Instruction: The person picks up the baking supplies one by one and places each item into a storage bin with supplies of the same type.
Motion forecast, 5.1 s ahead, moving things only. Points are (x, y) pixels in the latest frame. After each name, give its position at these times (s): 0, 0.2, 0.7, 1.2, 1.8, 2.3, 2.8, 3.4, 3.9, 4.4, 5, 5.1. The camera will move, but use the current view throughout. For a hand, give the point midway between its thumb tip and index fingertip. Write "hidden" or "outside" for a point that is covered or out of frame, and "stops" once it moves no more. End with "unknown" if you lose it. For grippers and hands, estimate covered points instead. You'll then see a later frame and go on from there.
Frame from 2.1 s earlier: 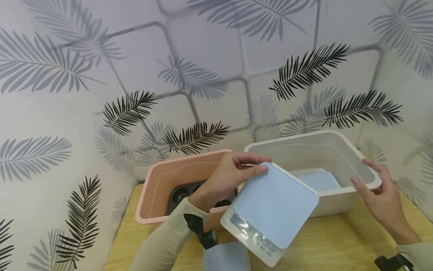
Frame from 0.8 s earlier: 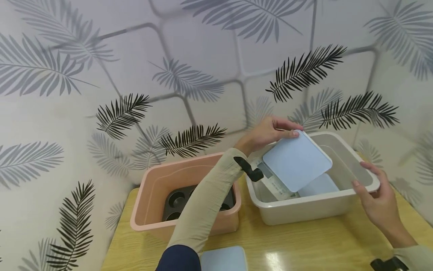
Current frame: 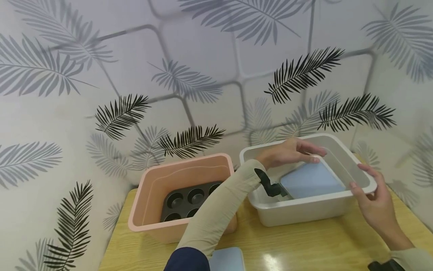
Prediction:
white kitchen scale with light blue top: (308, 183) (298, 181) stops
left hand: (315, 153) (315, 151) (305, 147) (297, 157) (283, 171) (261, 200) (240, 220) (208, 236) (194, 242) (197, 250) (200, 252) (200, 252)

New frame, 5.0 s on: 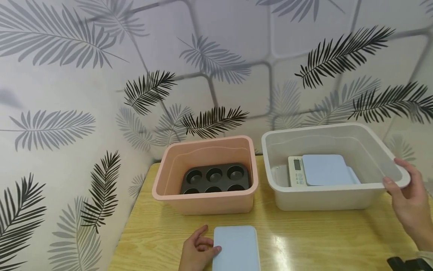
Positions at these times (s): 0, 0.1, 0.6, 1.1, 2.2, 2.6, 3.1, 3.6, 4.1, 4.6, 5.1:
white kitchen scale with light blue top: (236, 251) (236, 251) (232, 253) (232, 254) (227, 255) (227, 254) (227, 254) (236, 248) (251, 235) (269, 204) (286, 176)
left hand: (216, 229) (216, 229) (213, 228) (222, 228) (218, 223) (218, 224) (221, 221) (231, 212) (245, 195) (265, 165) (280, 141)

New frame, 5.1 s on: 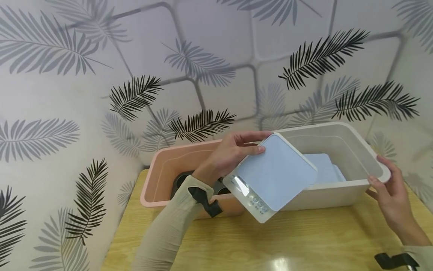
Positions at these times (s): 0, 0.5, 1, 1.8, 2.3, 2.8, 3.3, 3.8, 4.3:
white kitchen scale with light blue top: (271, 177) (291, 150) (297, 146) (312, 161) (313, 165) (286, 172) stops
left hand: (266, 142) (282, 118) (294, 117) (316, 136) (318, 142) (317, 124) (298, 128) (281, 141) unknown

